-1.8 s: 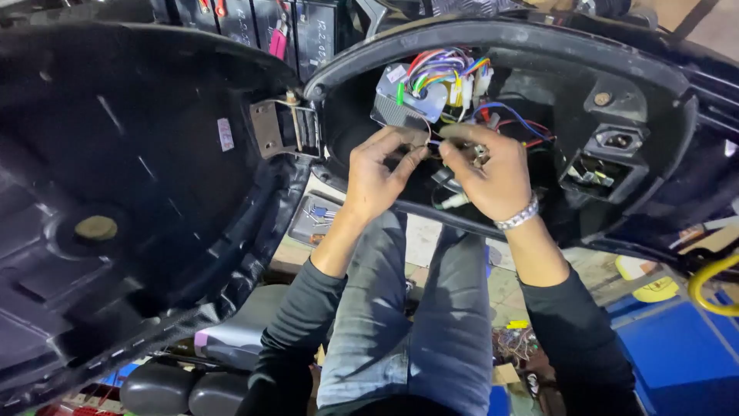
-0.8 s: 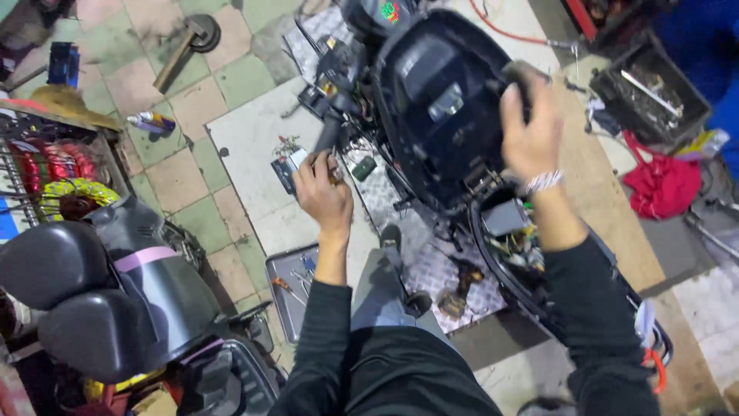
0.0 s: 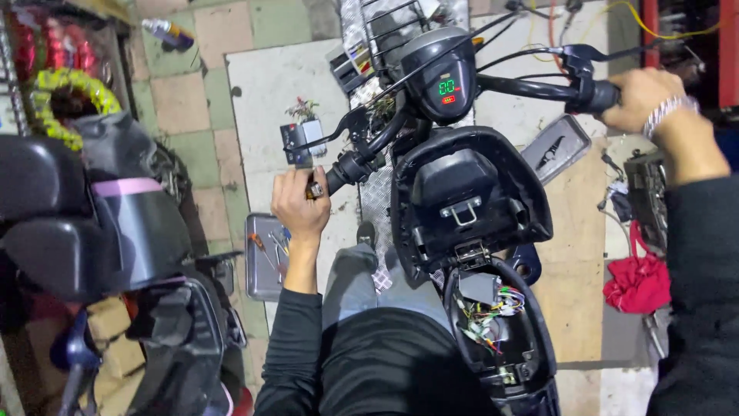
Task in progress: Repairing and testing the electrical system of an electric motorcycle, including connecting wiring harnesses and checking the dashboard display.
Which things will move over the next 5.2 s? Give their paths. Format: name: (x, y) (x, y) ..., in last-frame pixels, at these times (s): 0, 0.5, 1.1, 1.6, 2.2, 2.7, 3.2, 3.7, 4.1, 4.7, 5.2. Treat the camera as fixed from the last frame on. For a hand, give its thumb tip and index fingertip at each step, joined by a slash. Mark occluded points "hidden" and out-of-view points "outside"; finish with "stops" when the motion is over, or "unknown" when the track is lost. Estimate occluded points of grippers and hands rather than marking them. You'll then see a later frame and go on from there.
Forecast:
left hand: (320, 169)/(315, 174) (315, 170)/(312, 182) (316, 172)/(312, 182) (313, 172)/(312, 181) (312, 171)/(311, 179) (312, 172)/(310, 179) (312, 172)/(310, 182) (311, 171)/(311, 176) (308, 164)/(309, 179) stops
right hand: (608, 116)/(606, 106) (599, 104)/(600, 84) (599, 98)/(606, 86) (595, 99)/(608, 89) (604, 94)/(606, 89) (595, 93)/(608, 89) (596, 91)/(608, 90) (598, 90)/(608, 89) (588, 87)/(611, 93) (579, 96)/(608, 98) (583, 91)/(606, 93)

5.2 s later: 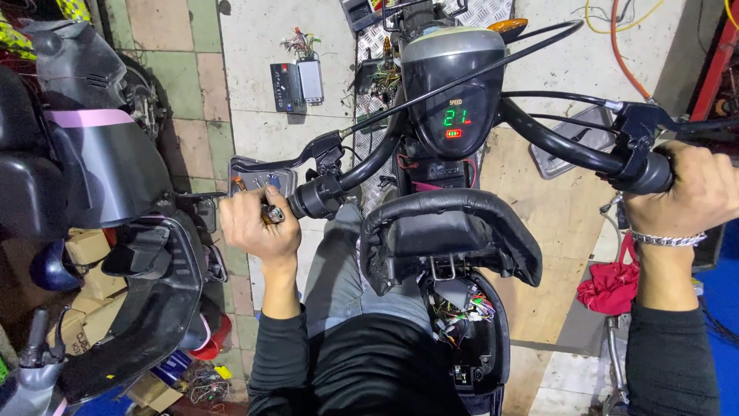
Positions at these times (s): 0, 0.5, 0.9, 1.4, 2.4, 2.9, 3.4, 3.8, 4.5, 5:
orange lighter: (273, 214) (273, 215) (272, 215) (273, 217) (276, 219) (276, 215) (262, 264) (356, 369) (378, 410) (447, 363)
motorcycle handlebar with throttle and dashboard: (454, 105) (453, 106) (452, 106) (452, 105) (451, 105) (451, 98) (355, 169) (321, 186) (321, 186) hidden
left hand: (266, 188)/(270, 199) (265, 188)/(268, 198) (266, 188)/(269, 199) (267, 191)/(271, 200) (268, 195)/(273, 204) (267, 193)/(271, 203) (276, 234)/(280, 232) (345, 360)/(367, 343) (352, 381)/(367, 363) (480, 315)/(488, 307)
right hand: (634, 143)/(661, 152) (629, 143)/(660, 151) (636, 143)/(661, 153) (623, 141)/(661, 148) (624, 144)/(663, 147) (645, 146)/(662, 141) (559, 285)/(606, 330) (348, 365)/(360, 358) (399, 413)/(393, 403) (458, 349)/(446, 347)

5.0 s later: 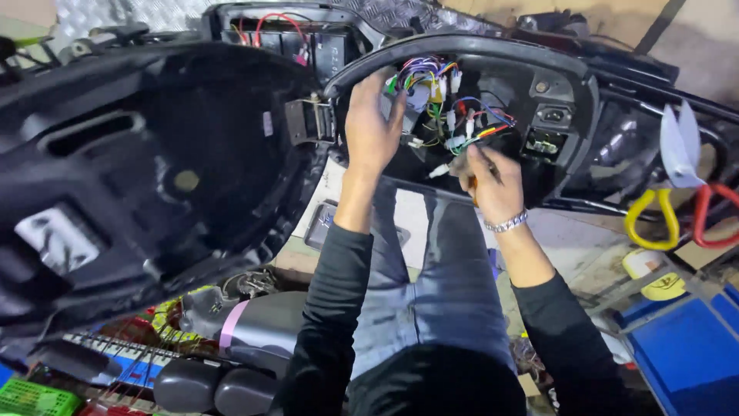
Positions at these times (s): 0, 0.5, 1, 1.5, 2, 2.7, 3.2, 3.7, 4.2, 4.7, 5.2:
orange lighter: (485, 176) (472, 125) (442, 121) (447, 141) (454, 137) (455, 139) (450, 144) (437, 159) (433, 167) (460, 155) (455, 155)
motor controller with wiring harness: (418, 90) (416, 94) (411, 96) (413, 120) (409, 120) (409, 122) (411, 123) (410, 125) (411, 132) (413, 128) (412, 124)
left hand: (401, 95)/(394, 75) (395, 91)/(392, 87) (393, 103)/(387, 105) (405, 111)/(400, 103) (402, 117)/(388, 119) (404, 128)/(385, 127) (393, 133)/(394, 130) (391, 134)/(385, 135) (407, 128)/(396, 120) (392, 112)/(389, 107) (390, 102)/(387, 97)
right hand: (469, 147)/(459, 165) (450, 111)/(448, 102) (426, 117)/(434, 78) (427, 126)/(425, 110) (433, 122)/(427, 112) (433, 126)/(431, 110) (422, 133)/(420, 131) (413, 144)/(416, 140) (407, 151)/(414, 147) (441, 139)/(438, 130) (434, 141)/(433, 133)

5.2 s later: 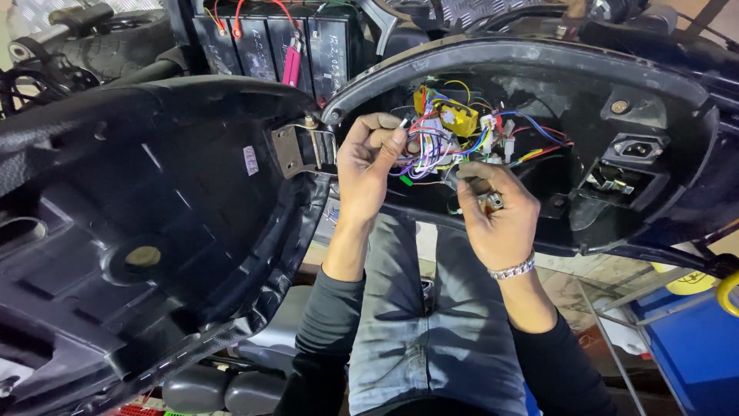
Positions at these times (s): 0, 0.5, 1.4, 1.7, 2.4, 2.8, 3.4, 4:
orange lighter: (491, 202) (479, 222) (486, 241) (450, 311) hidden hidden hidden hidden
motor controller with wiring harness: (430, 143) (430, 135) (415, 122) stops
left hand: (403, 131)/(399, 121) (402, 121)/(398, 113) (396, 201)/(386, 185) (454, 303)/(463, 291) (497, 213)/(485, 199) (501, 194)/(494, 178) (516, 184)/(507, 166) (521, 182)/(516, 162)
right hand: (462, 181)/(461, 172) (442, 204)/(442, 206) (466, 223)/(452, 210) (462, 308)/(442, 278) (609, 135)/(627, 133) (658, 48)/(693, 72) (609, 55)/(618, 47) (606, 46)/(613, 41)

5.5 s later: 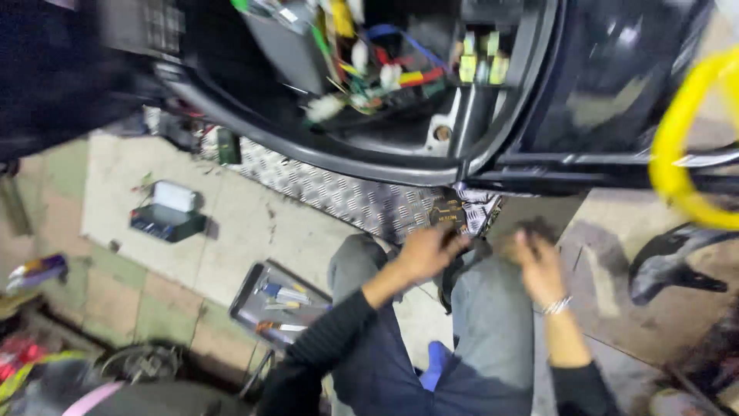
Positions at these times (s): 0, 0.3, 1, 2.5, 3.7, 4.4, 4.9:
orange lighter: hidden (440, 314) outside (305, 13) (308, 15) outside outside
motor controller with wiring harness: (294, 40) (294, 40) outside (317, 48) (312, 41) (307, 38) (310, 32)
left hand: (466, 240)/(457, 233) (473, 294)/(458, 294) outside outside outside outside outside
right hand: (510, 230)/(510, 242) (477, 306)/(449, 316) outside (273, 7)/(287, 2) (261, 20)/(272, 7) outside outside

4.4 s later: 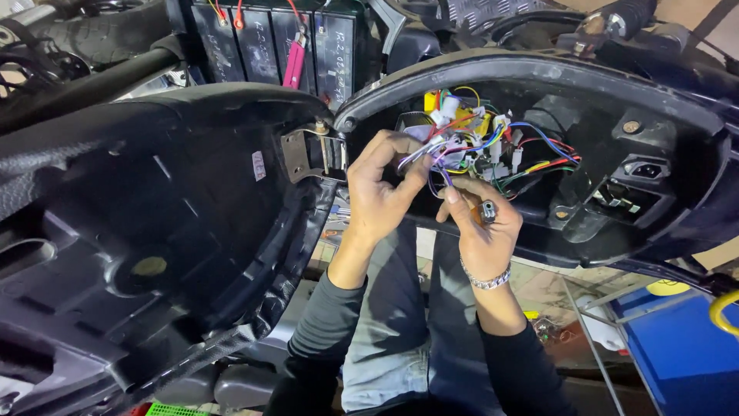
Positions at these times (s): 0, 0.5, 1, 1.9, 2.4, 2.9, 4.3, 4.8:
orange lighter: (485, 211) (488, 207) (487, 217) (392, 336) (365, 357) hidden hidden hidden
scissors with red and yellow handles: (726, 312) (726, 312) (726, 312) (726, 312) (705, 310) (393, 310) (289, 155) (287, 155)
motor controller with wiring harness: (436, 143) (441, 141) (436, 135) (430, 177) (430, 177) hidden hidden hidden
left hand: (428, 155)/(422, 157) (441, 168)/(438, 159) (414, 155)/(399, 140) (380, 338)/(390, 326) (365, 356)/(377, 351) (368, 306)/(381, 313) unknown
right hand: (448, 192)/(452, 183) (453, 182)/(456, 173) (444, 198)/(450, 198) (711, 252)/outside (657, 282)/(665, 269) (412, 326)/(399, 311) (291, 157)/(299, 157) (289, 157)/(296, 157)

